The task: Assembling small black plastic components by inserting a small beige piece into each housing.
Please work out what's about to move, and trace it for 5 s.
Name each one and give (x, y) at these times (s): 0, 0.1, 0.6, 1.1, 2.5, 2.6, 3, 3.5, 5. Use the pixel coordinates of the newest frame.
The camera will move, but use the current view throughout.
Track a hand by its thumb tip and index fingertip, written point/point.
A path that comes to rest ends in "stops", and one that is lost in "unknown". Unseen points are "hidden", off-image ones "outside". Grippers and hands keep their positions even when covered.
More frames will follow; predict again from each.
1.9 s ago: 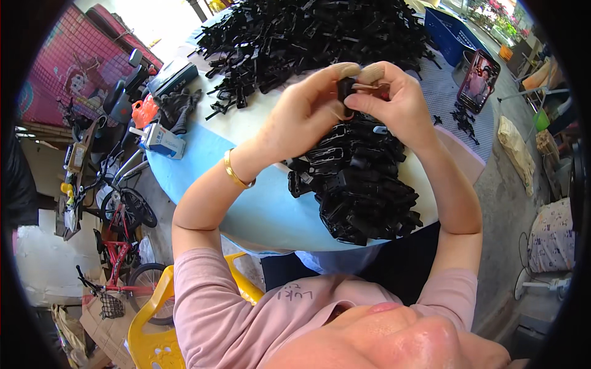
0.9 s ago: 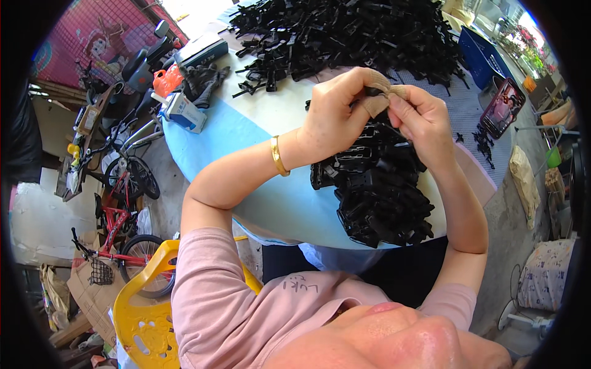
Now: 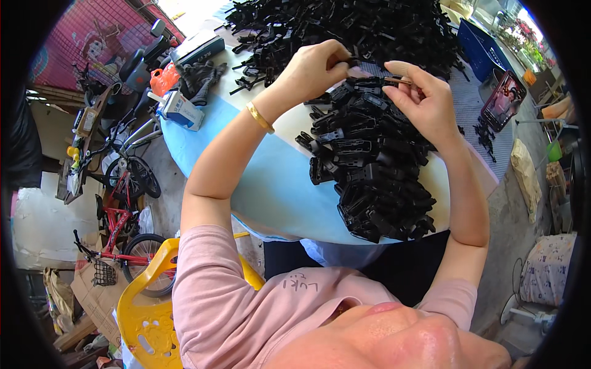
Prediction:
small metal blade tool with light blue handle: (403, 82) (394, 90) (396, 92) (395, 92) (400, 91) (403, 90) (406, 91) (390, 85) (395, 90)
small black plastic housing: (352, 62) (370, 77) (376, 78) (376, 84) (383, 93) (381, 96) (373, 100) (373, 76) hidden
left hand: (339, 70)/(338, 62) (358, 72)/(359, 67) (384, 103)/(383, 58) (380, 104)/(387, 68) (381, 104)/(395, 54) (374, 104)/(398, 53) (358, 128)/(369, 89) (381, 94)/(364, 83) (341, 68)/(346, 46)
right hand: (391, 87)/(390, 74) (385, 94)/(384, 80) (382, 91)/(380, 84) (382, 95)/(381, 91) (382, 96)/(387, 82) (384, 96)/(389, 83) (387, 102)/(384, 86) (395, 86)/(388, 84) (379, 105)/(383, 83)

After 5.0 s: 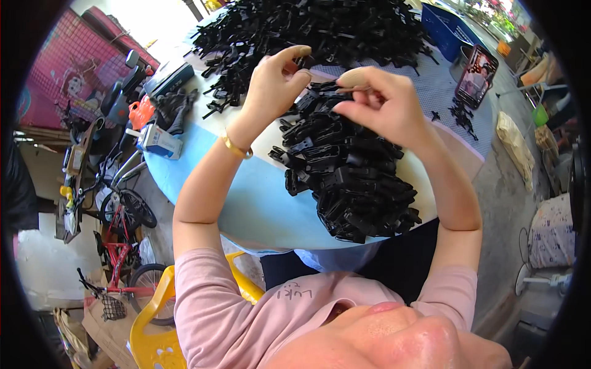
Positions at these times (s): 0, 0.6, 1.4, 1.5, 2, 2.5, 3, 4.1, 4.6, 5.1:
small metal blade tool with light blue handle: (358, 89) (373, 81) (369, 106) (369, 108) (374, 77) (371, 87) (364, 110) (371, 98) (376, 69) (369, 86)
small black plastic housing: (304, 63) (346, 83) (341, 82) (340, 84) (310, 57) (346, 93) (335, 83) hidden hidden hidden
small black plastic housing: hidden hidden hidden hidden hidden hidden hidden (242, 92) (335, 69) (339, 97)
left hand: (305, 76)/(308, 53) (343, 92)/(339, 62) (344, 95)/(340, 75) (343, 93)/(340, 76) (302, 53)/(315, 30) (350, 110)/(353, 72) (343, 95)/(344, 71) (253, 103)/(241, 87) (337, 87)/(327, 51) (340, 120)/(338, 91)
right hand: (345, 107)/(345, 85) (354, 88)/(358, 81) (352, 87)/(349, 93) (352, 87)/(347, 94) (356, 88)/(358, 76) (351, 95)/(354, 87) (354, 86)/(344, 90) (362, 76)/(355, 76) (359, 80)/(358, 59) (354, 97)/(350, 81)

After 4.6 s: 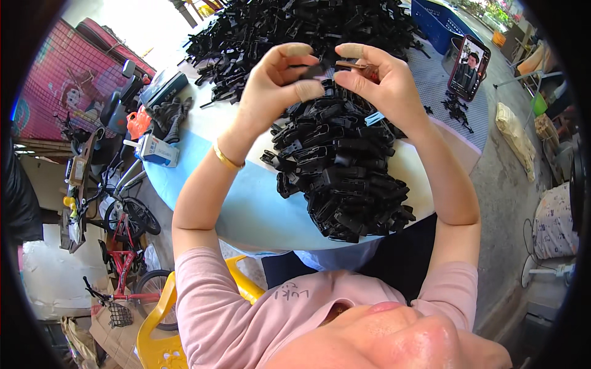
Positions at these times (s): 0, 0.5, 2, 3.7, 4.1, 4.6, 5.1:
small metal blade tool with light blue handle: (356, 66) (350, 85) (343, 79) (344, 114) (371, 96) (348, 78) (348, 89)
small black plastic housing: (316, 70) (320, 98) (307, 66) (310, 93) hidden hidden hidden
small black plastic housing: hidden hidden hidden hidden hidden (272, 73) (320, 78)
left hand: (318, 88)/(306, 53) (322, 121)/(319, 92) (306, 79)/(305, 55) (323, 102)/(316, 84) (305, 90)/(286, 71) (272, 81)/(268, 75) (328, 102)/(321, 64)
right hand: (339, 79)/(338, 58) (336, 97)/(330, 81) (333, 83)/(332, 77) (331, 93)/(321, 96) (358, 69)/(348, 72) (340, 88)/(334, 73) (327, 96)/(333, 88)

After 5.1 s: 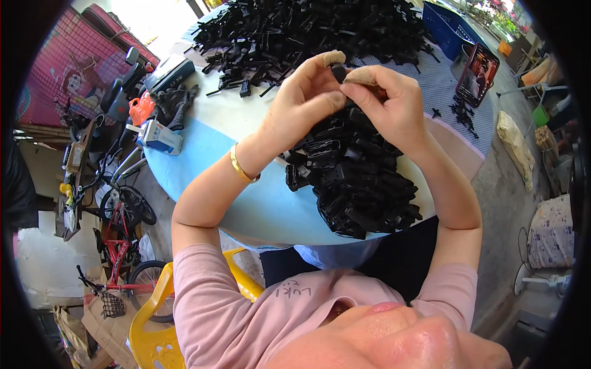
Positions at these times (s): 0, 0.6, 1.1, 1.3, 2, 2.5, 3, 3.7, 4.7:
small metal blade tool with light blue handle: (366, 86) (350, 84) (348, 89) (371, 75) (360, 81) (350, 91) (373, 105) (355, 81) (353, 91)
small black plastic housing: (339, 73) (335, 78) (332, 85) (311, 65) (339, 87) (335, 82) (339, 82) hidden hidden
small black plastic housing: hidden hidden hidden hidden hidden hidden hidden (311, 49) (337, 80)
left hand: (345, 97)/(340, 59) (342, 94)/(329, 70) (337, 93)/(330, 75) (303, 56)/(318, 38) (345, 104)/(345, 67) (341, 97)/(341, 67) (342, 97)/(342, 58) (318, 62)/(311, 41) (340, 96)/(330, 69)
right hand: (345, 91)/(351, 84) (355, 79)/(348, 84) (349, 89)/(345, 91) (353, 89)/(354, 77) (352, 83)/(349, 83) (354, 84)/(343, 87) (364, 76)/(354, 81) (347, 95)/(347, 74) (352, 82)/(348, 84)

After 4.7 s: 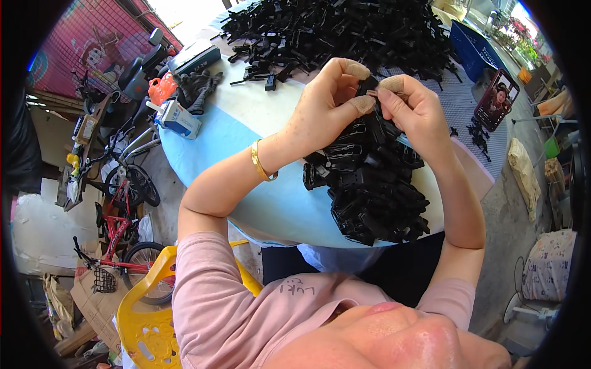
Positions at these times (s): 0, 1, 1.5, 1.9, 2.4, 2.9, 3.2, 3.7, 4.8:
small metal blade tool with light blue handle: (380, 100) (402, 87) (398, 95) (379, 96) (390, 115) (399, 108) (404, 107) (388, 95) (387, 118)
small black plastic housing: (367, 87) (353, 69) (374, 100) (365, 85) (363, 93) hidden hidden hidden hidden
small black plastic housing: hidden hidden hidden hidden hidden (326, 88) (367, 66) (370, 102) (364, 92)
left hand: (368, 103)/(361, 75) (350, 61)/(362, 44) (373, 116)/(382, 81) (370, 101)/(375, 72) (372, 106)/(379, 80) (326, 94)/(334, 82) (352, 74)/(361, 72) (361, 98)/(372, 89) (368, 104)/(367, 83)
right hand: (381, 91)/(377, 92) (385, 94)/(390, 80) (378, 100)/(385, 92) (383, 90)/(371, 90) (386, 91)/(375, 89) (392, 83)/(389, 80) (395, 75)/(390, 66) (380, 100)/(375, 82) (378, 96)/(374, 103)

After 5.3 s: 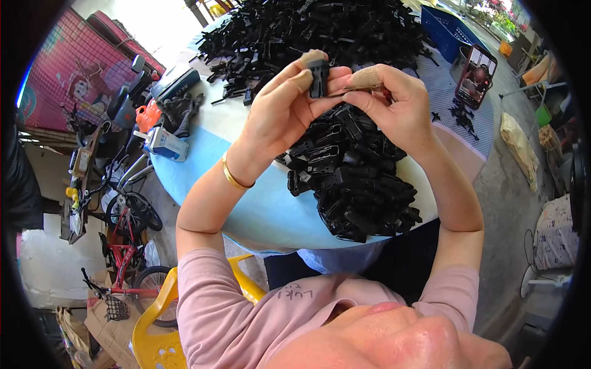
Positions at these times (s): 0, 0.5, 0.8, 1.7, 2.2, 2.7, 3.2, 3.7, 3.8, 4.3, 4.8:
small metal blade tool with light blue handle: (364, 90) (363, 92) (347, 95) (377, 103) (358, 90) (368, 84) (348, 94) (364, 113) (364, 83) (369, 92) (353, 91)
small black plastic housing: (318, 78) (339, 95) (331, 88) hidden hidden hidden hidden hidden hidden hidden hidden
small black plastic housing: hidden hidden hidden hidden (326, 77) (347, 94) (334, 86) (331, 88) (338, 89) (340, 107) (334, 84)
left hand: (306, 71)/(325, 53) (347, 116)/(348, 74) (342, 103)/(340, 70) (294, 81)/(278, 68) (308, 80)/(314, 66) (350, 112)/(349, 73) (339, 101)/(337, 75) (343, 103)/(331, 69) (344, 105)/(332, 65) (316, 124)/(333, 91) (335, 96)/(328, 88)
right hand: (350, 97)/(351, 79) (344, 101)/(351, 90) (349, 93)/(339, 93) (368, 84)/(358, 83) (352, 95)/(347, 76) (348, 94)/(353, 82) (350, 88)/(341, 91) (351, 88)/(344, 87) (352, 90)/(348, 83) (356, 109)/(353, 91) (355, 90)/(353, 87)

